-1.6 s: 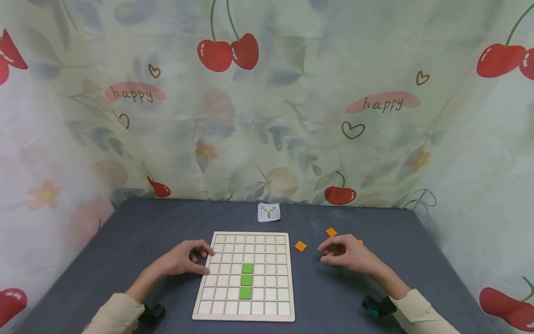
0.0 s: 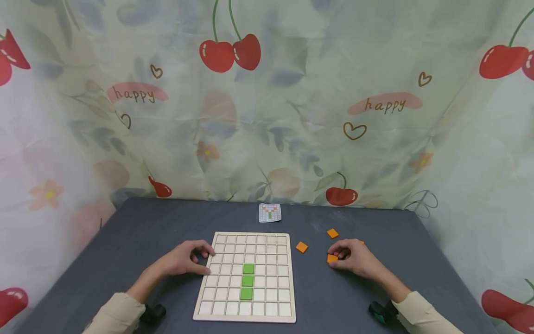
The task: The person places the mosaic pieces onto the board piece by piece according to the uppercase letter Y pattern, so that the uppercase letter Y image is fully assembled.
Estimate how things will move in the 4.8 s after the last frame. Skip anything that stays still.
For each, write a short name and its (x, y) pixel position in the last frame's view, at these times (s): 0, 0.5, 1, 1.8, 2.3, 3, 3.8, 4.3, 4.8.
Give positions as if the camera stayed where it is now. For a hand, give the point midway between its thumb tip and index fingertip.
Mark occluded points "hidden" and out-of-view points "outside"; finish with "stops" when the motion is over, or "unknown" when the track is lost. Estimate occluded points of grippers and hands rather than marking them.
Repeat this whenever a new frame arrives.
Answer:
orange square mosaic tile: (332, 259) (332, 257) (329, 254) (315, 252) (295, 252) (270, 253) (246, 249) (237, 246) (232, 245)
right hand: (326, 256) (326, 254) (324, 252) (311, 249) (293, 251) (269, 251) (246, 246) (237, 244) (231, 243)

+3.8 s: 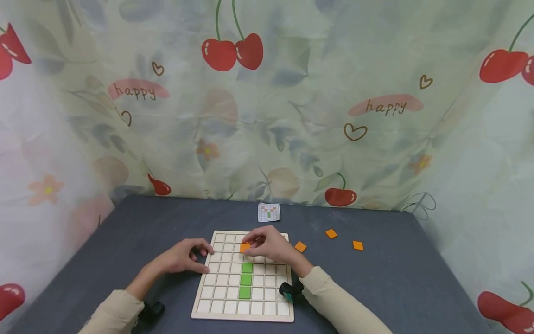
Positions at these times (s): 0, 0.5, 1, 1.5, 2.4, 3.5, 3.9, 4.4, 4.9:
orange square mosaic tile: (245, 248) (236, 246) (231, 244) stops
right hand: (245, 245) (236, 243) (230, 242) (229, 243) (226, 243) (243, 235) (259, 238) (276, 242) (296, 243)

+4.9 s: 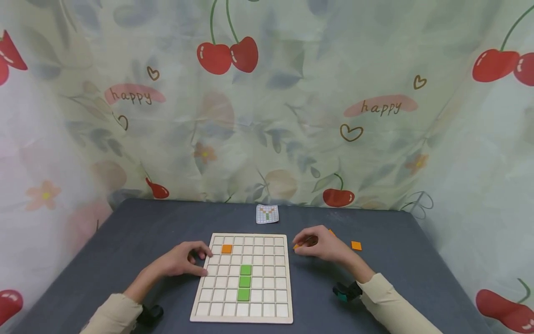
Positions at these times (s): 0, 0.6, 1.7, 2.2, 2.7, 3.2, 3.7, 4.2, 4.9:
orange square mosaic tile: (297, 247) (297, 247) (299, 247) (299, 246) (297, 245) (290, 242) (276, 242) (264, 247) (248, 251)
right hand: (294, 244) (301, 244) (295, 244) (295, 243) (293, 243) (286, 240) (273, 240) (261, 245) (246, 249)

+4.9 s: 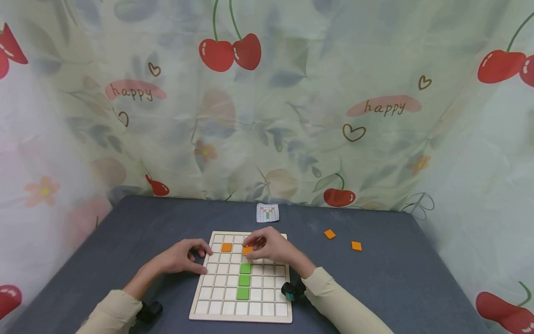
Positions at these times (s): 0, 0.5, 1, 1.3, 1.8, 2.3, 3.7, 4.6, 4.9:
orange square mosaic tile: (248, 250) (240, 253) (236, 253) stops
right hand: (246, 248) (238, 251) (234, 252) (234, 252) (234, 254) (233, 254) (242, 246) (273, 246) (283, 246)

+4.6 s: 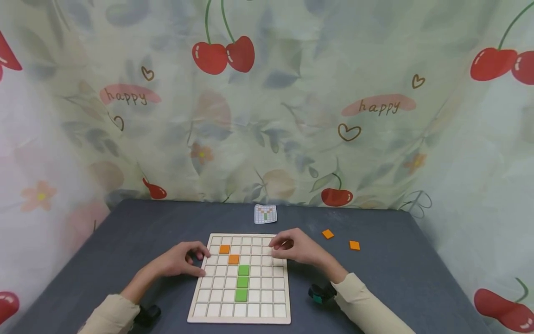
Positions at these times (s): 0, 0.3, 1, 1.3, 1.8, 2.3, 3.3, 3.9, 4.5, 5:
orange square mosaic tile: (328, 234) (328, 234) (328, 234) (328, 234) (328, 234) (327, 235) (326, 230) (321, 228) (312, 231) (299, 238)
right hand: (271, 248) (281, 247) (312, 237) (321, 230) (325, 229) (323, 231) (321, 230) (316, 227) (310, 230) (297, 236)

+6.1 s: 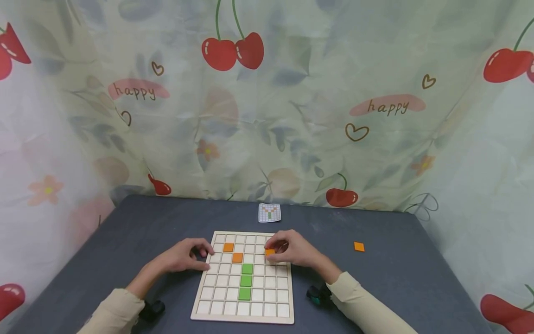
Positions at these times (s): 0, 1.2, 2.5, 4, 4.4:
orange square mosaic tile: (270, 251) (260, 255) stops
right hand: (267, 250) (256, 253) (256, 255) (298, 251) (315, 249)

